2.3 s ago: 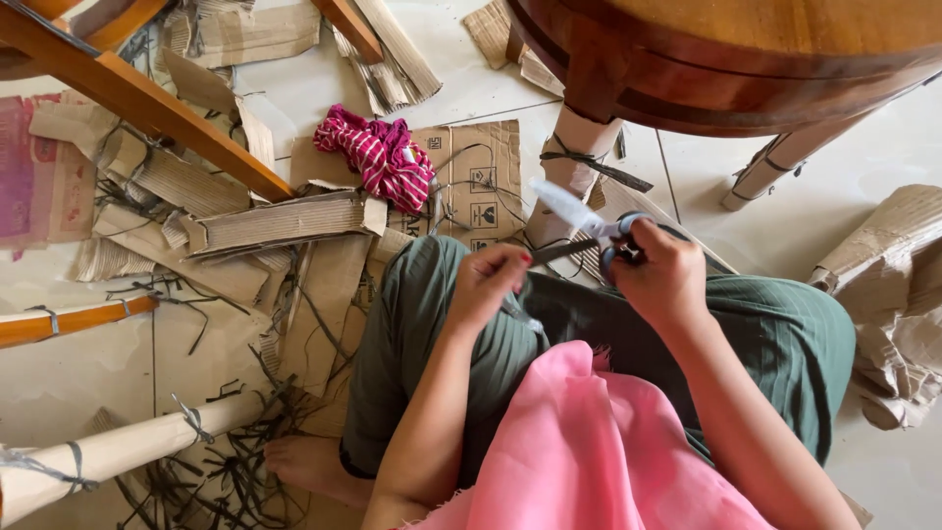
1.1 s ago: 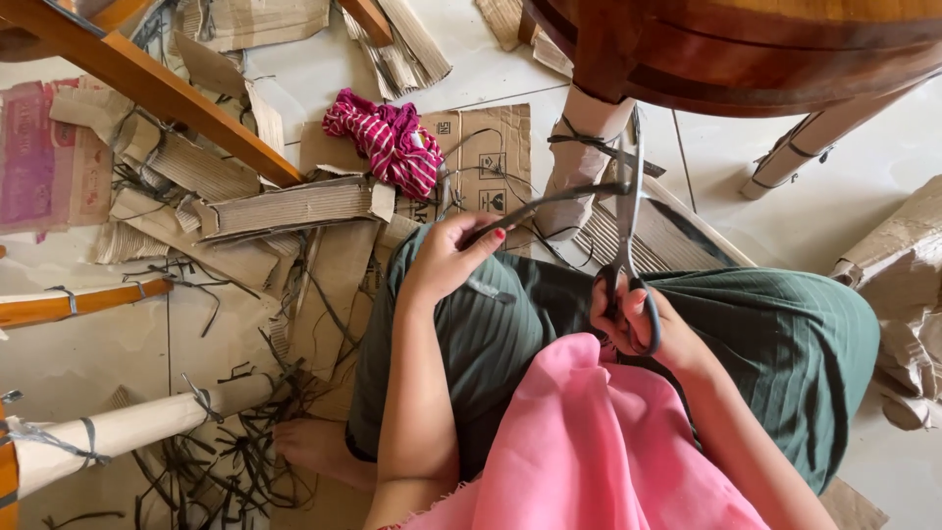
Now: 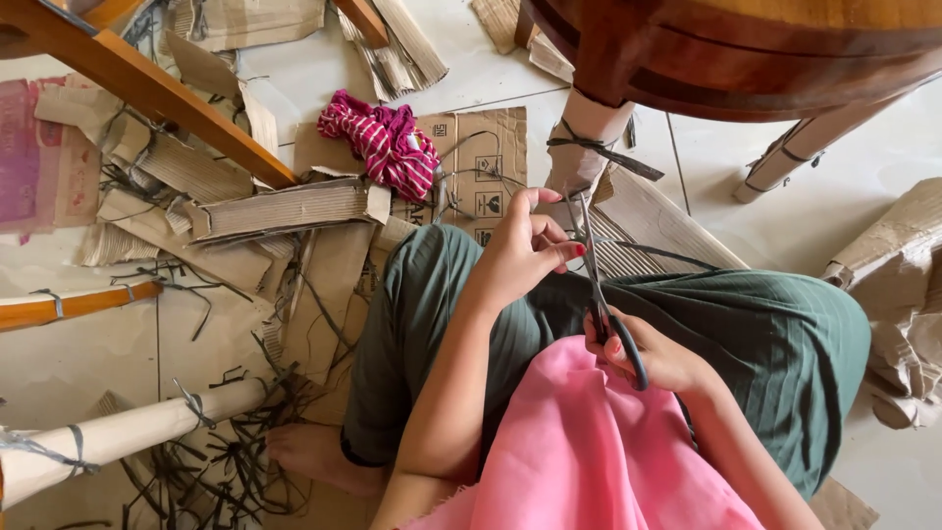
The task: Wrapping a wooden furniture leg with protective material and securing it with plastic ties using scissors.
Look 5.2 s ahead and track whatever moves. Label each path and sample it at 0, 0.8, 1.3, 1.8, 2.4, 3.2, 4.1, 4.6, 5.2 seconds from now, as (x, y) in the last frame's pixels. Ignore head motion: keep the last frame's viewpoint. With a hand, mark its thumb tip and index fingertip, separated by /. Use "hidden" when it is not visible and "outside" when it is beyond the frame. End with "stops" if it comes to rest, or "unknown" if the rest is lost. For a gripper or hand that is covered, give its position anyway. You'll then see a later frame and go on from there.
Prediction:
black-handled scissors: (598, 291) (582, 289) (575, 311) (572, 315) (575, 313) (592, 240) (564, 244) (608, 253) (574, 210)
long dark plastic tie strip: (618, 244) (610, 258) (597, 276) (598, 278) (599, 289) (569, 252) (520, 242) (514, 241) (541, 223)
left hand: (581, 251)/(556, 202) (568, 268)/(564, 202) (555, 289)/(572, 268) (557, 291)/(562, 286) (567, 306)/(573, 300) (549, 252)/(554, 252) (444, 186)/(453, 178) (407, 195)/(411, 186) (566, 250)/(571, 239)
right hand: (601, 345)/(591, 353) (624, 344)/(580, 356) (620, 362)/(584, 378) (606, 363)/(583, 383) (624, 352)/(573, 385) (587, 276)/(615, 277) (553, 277)/(561, 284) (600, 287)/(611, 294) (554, 256)/(562, 262)

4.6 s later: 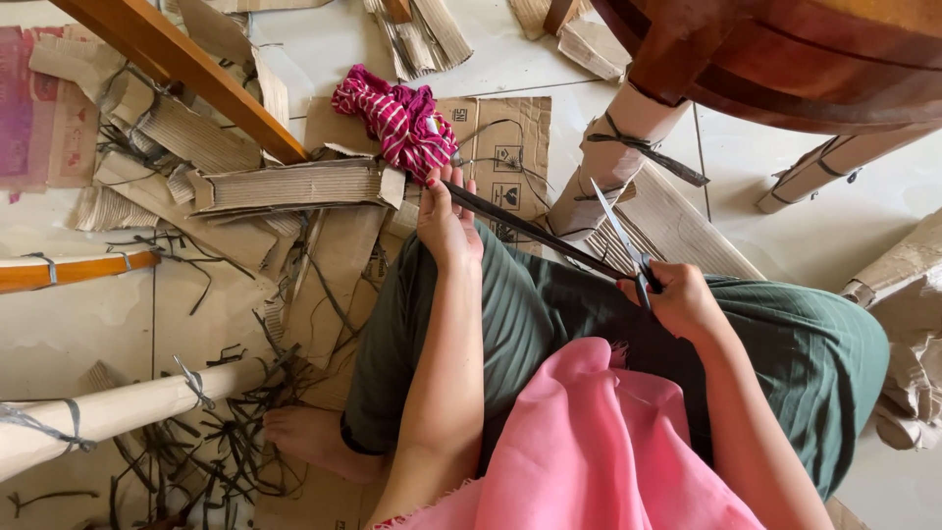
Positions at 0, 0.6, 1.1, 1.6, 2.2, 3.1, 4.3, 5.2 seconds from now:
black-handled scissors: (633, 253) (608, 207) (624, 218) (590, 305) (586, 257) (585, 263) (592, 264) (591, 302)
long dark plastic tie strip: (537, 234) (570, 218) (565, 219) (575, 218) (585, 214) (629, 228) (619, 235) (622, 224)
short dark plastic tie piece: hidden hidden hidden hidden hidden hidden (556, 169) (494, 156)
left hand: (429, 179)/(433, 169) (594, 247)/(599, 236) (522, 193)/(535, 189) (511, 192)/(523, 187) (532, 198)/(540, 191) (569, 204)/(578, 205) (582, 218)/(590, 224) (526, 192)/(520, 173)
right hand: (623, 287)/(633, 295) (583, 253)/(590, 260) (603, 260)/(611, 240) (606, 332)/(576, 368) (588, 281)/(553, 303) (588, 294)/(565, 318) (596, 301)/(580, 326) (588, 349)/(608, 349)

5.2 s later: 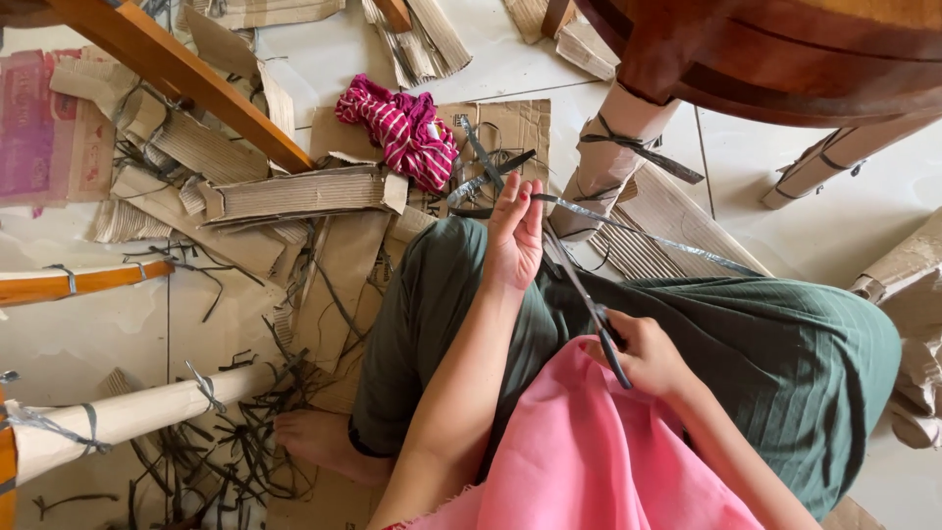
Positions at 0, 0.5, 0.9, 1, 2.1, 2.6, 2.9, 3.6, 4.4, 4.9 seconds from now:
black-handled scissors: (589, 303) (643, 250) (640, 249) (645, 248) (668, 257) (669, 258) (610, 313) (603, 268) (609, 270) (613, 270)
long dark plastic tie strip: (618, 225) (571, 232) (565, 230) (562, 230) (622, 247) (633, 229) (635, 217) (641, 223) (644, 236) (656, 231)
short dark plastic tie piece: (486, 162) (505, 175) stops
left hand: (522, 196)/(516, 177) (480, 191)/(473, 180) (466, 190)/(463, 180) (457, 188)/(454, 180) (626, 238)/(625, 235) (594, 215)/(592, 218) (581, 204)/(576, 208) (593, 216)/(577, 220) (597, 222)/(595, 228) (596, 227)/(594, 231)
right hand: (587, 350)/(607, 350) (655, 282)/(673, 276) (649, 278)/(664, 271) (652, 278)/(668, 274) (637, 264)/(648, 263) (629, 268)/(638, 255) (610, 339)/(596, 371) (608, 289)/(584, 323) (611, 300)/(589, 322) (619, 305)/(594, 325)

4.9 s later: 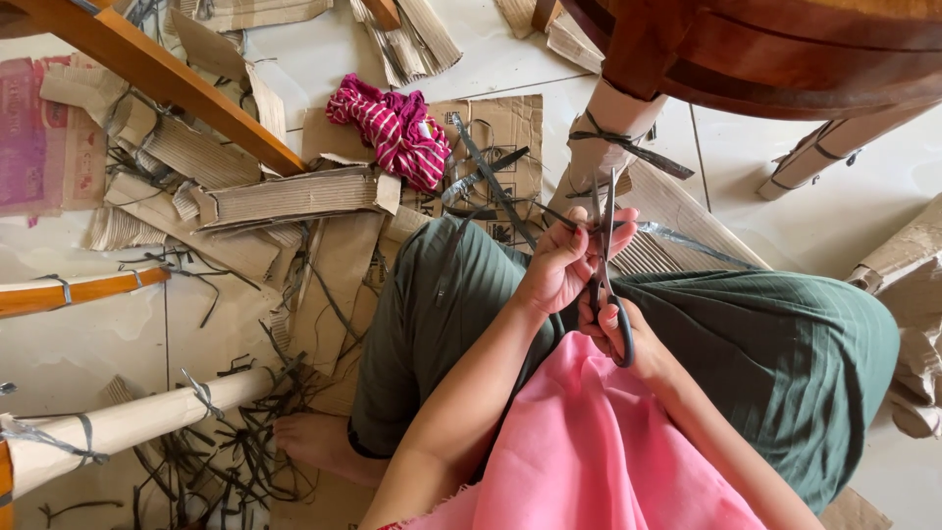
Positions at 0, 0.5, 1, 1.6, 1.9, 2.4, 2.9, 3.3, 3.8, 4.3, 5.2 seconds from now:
black-handled scissors: (603, 268) (599, 269) (605, 267) (650, 265) (623, 244) (641, 255) (631, 262) (676, 256) (657, 248) (659, 265) (611, 264)
long dark plastic tie strip: (645, 228) (644, 222) (646, 233) (629, 236) (588, 233) (584, 206) (546, 211) (538, 210) (559, 214) (591, 231) (606, 225)
left hand: (585, 225)/(583, 229) (580, 219)/(580, 223) (582, 225)/(582, 229) (567, 210)/(563, 196) (541, 209)/(530, 197) (568, 224)/(559, 192) (588, 216)/(591, 210) (552, 208)/(559, 200) (546, 206)/(557, 197) (594, 218)/(589, 218) (584, 216)/(570, 209)
right hand: (609, 303)/(587, 323) (600, 302)/(591, 330) (606, 305)/(594, 328) (609, 276)/(626, 268) (633, 276)/(645, 270) (650, 261)/(649, 265) (641, 274)/(642, 254) (645, 262)/(648, 254) (637, 254)/(641, 242) (619, 278)/(632, 284) (616, 288)/(577, 316)

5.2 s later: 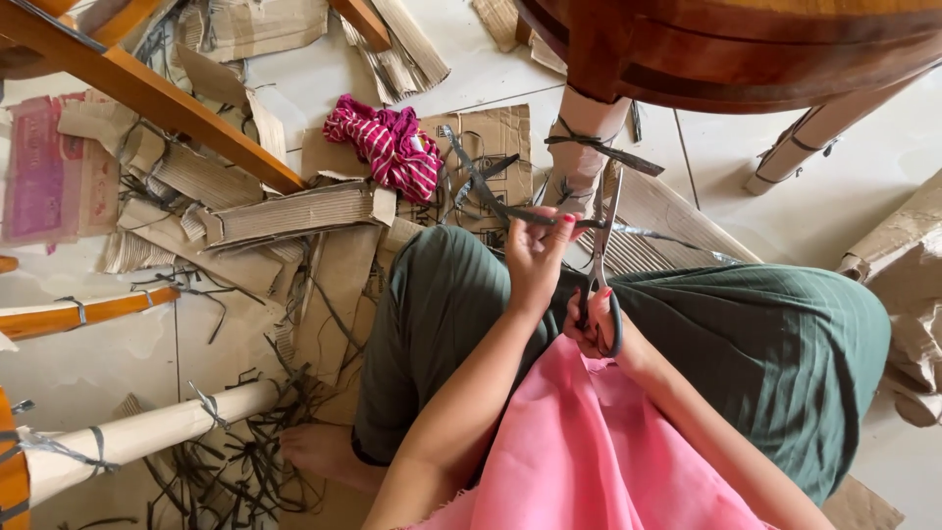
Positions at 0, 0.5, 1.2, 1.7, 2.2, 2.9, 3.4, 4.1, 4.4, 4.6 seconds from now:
black-handled scissors: (599, 262) (587, 272) (590, 275) (586, 277) (637, 295) (670, 247) (702, 256) (694, 261) (647, 276) (646, 274)
long dark plastic tie strip: (589, 224) (604, 236) (611, 234) (619, 234) (598, 236) (574, 234) (658, 242) (612, 189) (617, 268) (601, 255)
left hand: (567, 216)/(554, 210) (596, 219)/(593, 228) (581, 222)/(579, 235) (576, 221)/(575, 227) (508, 206)/(501, 202) (440, 206)/(433, 200) (449, 196)/(442, 199) (517, 206)/(526, 198) (634, 285)/(638, 261) (637, 266)/(627, 280)
right hand: (604, 285)/(569, 315) (592, 298)/(567, 323) (593, 304)/(577, 330) (584, 306)/(581, 343) (612, 289)/(634, 267) (675, 274)/(687, 275) (674, 268)/(676, 259) (668, 268)/(672, 264) (637, 275)/(648, 269) (635, 276)/(642, 274)

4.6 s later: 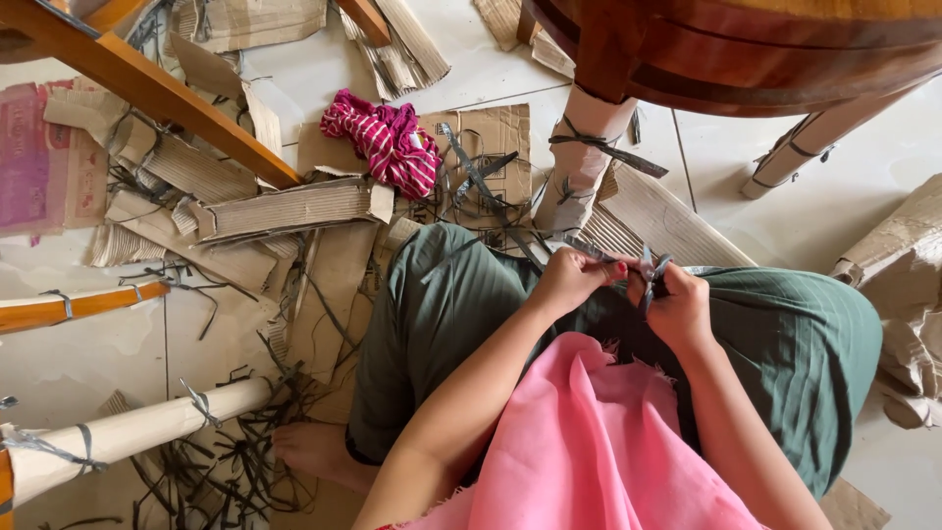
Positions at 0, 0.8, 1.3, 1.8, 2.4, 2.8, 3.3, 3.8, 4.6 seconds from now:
black-handled scissors: (649, 274) (595, 309) (607, 268) (606, 277) (655, 275) (665, 219) (646, 198) (654, 228) (654, 228)
long dark plastic tie strip: (601, 255) (592, 226) (590, 227) (591, 231) (562, 227) (559, 223) (577, 264) (618, 337) outside
left hand: (637, 266)/(626, 280) (584, 222)/(574, 223) (586, 228)/(577, 231) (588, 229)/(580, 233) (586, 242)/(579, 225) (579, 237)/(585, 235) (571, 280)/(574, 286) (609, 383)/(605, 366) outside
right hand: (634, 276)/(641, 275) (603, 324)/(574, 358) (618, 287)/(586, 316) (606, 302)/(588, 334) (624, 288)/(626, 304) (633, 244)/(648, 262) (623, 239)/(631, 215) (589, 284)/(594, 261) (517, 323)/(547, 298)

